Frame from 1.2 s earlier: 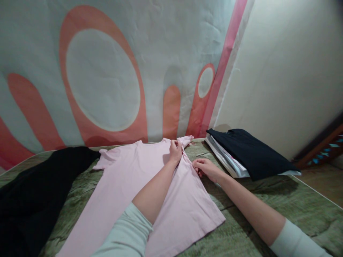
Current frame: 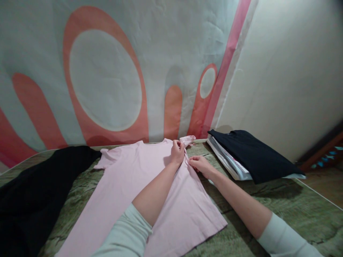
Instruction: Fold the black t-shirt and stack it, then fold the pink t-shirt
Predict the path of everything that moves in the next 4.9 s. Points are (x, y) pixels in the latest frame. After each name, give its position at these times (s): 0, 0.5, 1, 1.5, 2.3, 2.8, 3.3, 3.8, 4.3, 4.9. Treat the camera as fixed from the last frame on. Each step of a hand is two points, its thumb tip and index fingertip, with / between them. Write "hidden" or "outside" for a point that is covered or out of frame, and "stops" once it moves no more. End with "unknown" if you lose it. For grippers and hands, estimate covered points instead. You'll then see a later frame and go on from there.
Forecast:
left hand: (182, 143)/(181, 144) (187, 159)/(186, 158) (188, 169)/(189, 168) (186, 169)/(185, 169) (189, 171)/(188, 171) (191, 173)/(191, 170) (191, 172)/(193, 170) (191, 172)/(193, 170) (191, 174)/(192, 173) (196, 181)/(199, 178)
right hand: (189, 164)/(189, 165) (192, 166)/(193, 168) (196, 169)/(197, 171) (196, 171)/(199, 172) (192, 154)/(193, 156) (194, 154)/(195, 155) (192, 162)/(195, 166) (191, 163)/(192, 167) (195, 163)/(196, 165) (198, 160)/(201, 165)

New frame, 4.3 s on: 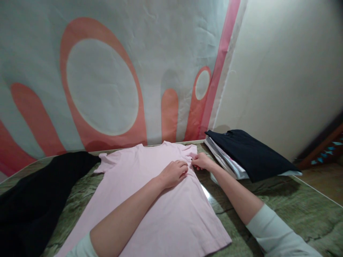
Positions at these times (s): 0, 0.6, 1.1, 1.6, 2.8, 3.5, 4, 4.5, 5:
left hand: (189, 175)/(190, 174) (194, 182)/(197, 180) (190, 181)/(193, 178) (191, 184)/(195, 179) (191, 184)/(195, 180) (198, 195)/(203, 188) (204, 206)/(209, 195) (207, 213)/(214, 197) (208, 214)/(213, 195)
right hand: (193, 164)/(194, 167) (196, 161)/(199, 166) (191, 160)/(193, 162) (195, 168)/(197, 168) (198, 175)/(197, 171) (199, 175)/(199, 171) stops

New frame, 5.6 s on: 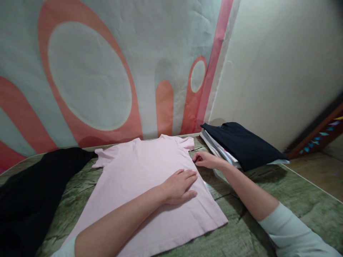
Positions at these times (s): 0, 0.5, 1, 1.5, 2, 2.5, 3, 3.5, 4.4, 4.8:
left hand: (197, 195)/(200, 177) (194, 185)/(195, 174) (191, 182)/(189, 175) (192, 181)/(188, 179) (189, 164)/(190, 157) (189, 168)/(191, 164) (192, 179)/(195, 174) (197, 179)/(200, 173) (207, 192)/(209, 184) (211, 188)/(215, 182)
right hand: (196, 165)/(194, 162) (194, 162)/(194, 161) (191, 157)/(187, 158) (189, 155)/(186, 154) (189, 156)/(186, 153) (190, 156)/(186, 154) (192, 156)/(187, 153) stops

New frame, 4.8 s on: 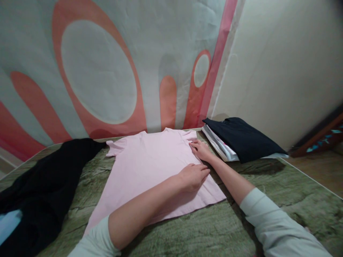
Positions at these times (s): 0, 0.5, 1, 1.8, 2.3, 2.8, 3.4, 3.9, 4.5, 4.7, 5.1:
left hand: (208, 176)/(212, 172) (200, 173)/(201, 162) (197, 171)/(197, 160) (206, 187)/(205, 172) (203, 185)/(201, 171) (201, 183)/(200, 173) (201, 194)/(200, 188) (200, 190)/(201, 191) (206, 199)/(202, 189) (203, 196)/(200, 192) (203, 191)/(201, 190)
right hand: (192, 147)/(189, 145) (197, 149)/(194, 145) (200, 163)/(197, 161) (200, 162)/(198, 162) (202, 168)/(205, 171) (204, 169)/(206, 173) (206, 169)/(208, 173) (206, 169)/(208, 173) (205, 168)/(206, 171) (206, 170)/(204, 168) (219, 191)/(207, 182)

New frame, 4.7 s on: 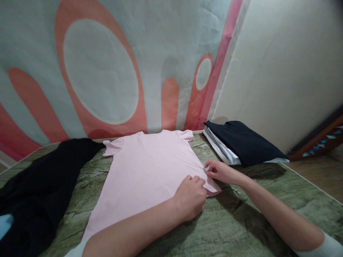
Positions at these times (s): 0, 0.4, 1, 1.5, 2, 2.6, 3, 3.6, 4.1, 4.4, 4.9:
pink t-shirt: (151, 170) (152, 170) (154, 170) (157, 171) (155, 173) (156, 176) stops
left hand: (205, 200)/(203, 195) (205, 194)/(204, 193) (208, 199)/(206, 196) (201, 189)/(203, 179) (201, 199)/(201, 183) (180, 184)/(180, 170) (159, 199)/(161, 178) (153, 173)/(153, 161) (132, 175)/(128, 165) (116, 170)/(116, 162) (114, 171)/(113, 173)
right hand: (208, 173)/(205, 170) (222, 195)/(210, 185) (222, 186)/(218, 183) (225, 196)/(223, 197) (207, 175)/(197, 169) (183, 168)/(181, 157) (193, 164)/(196, 155) (176, 159)/(176, 150) (179, 160)/(180, 151) stops

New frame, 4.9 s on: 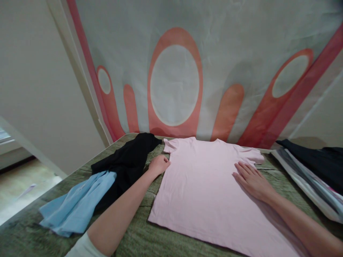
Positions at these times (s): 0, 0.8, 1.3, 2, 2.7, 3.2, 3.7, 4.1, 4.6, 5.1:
pink t-shirt: (210, 186) (209, 185) (211, 186) (211, 186) (211, 186) (211, 186) (211, 186) (207, 181) (204, 180) (203, 179)
left hand: (169, 163)/(168, 164) (170, 161)/(168, 159) (172, 171)/(170, 161) (167, 189)/(165, 171) (162, 203)/(165, 183) (156, 202)/(160, 190) (225, 165)/(225, 159) (226, 165)/(225, 157) unknown

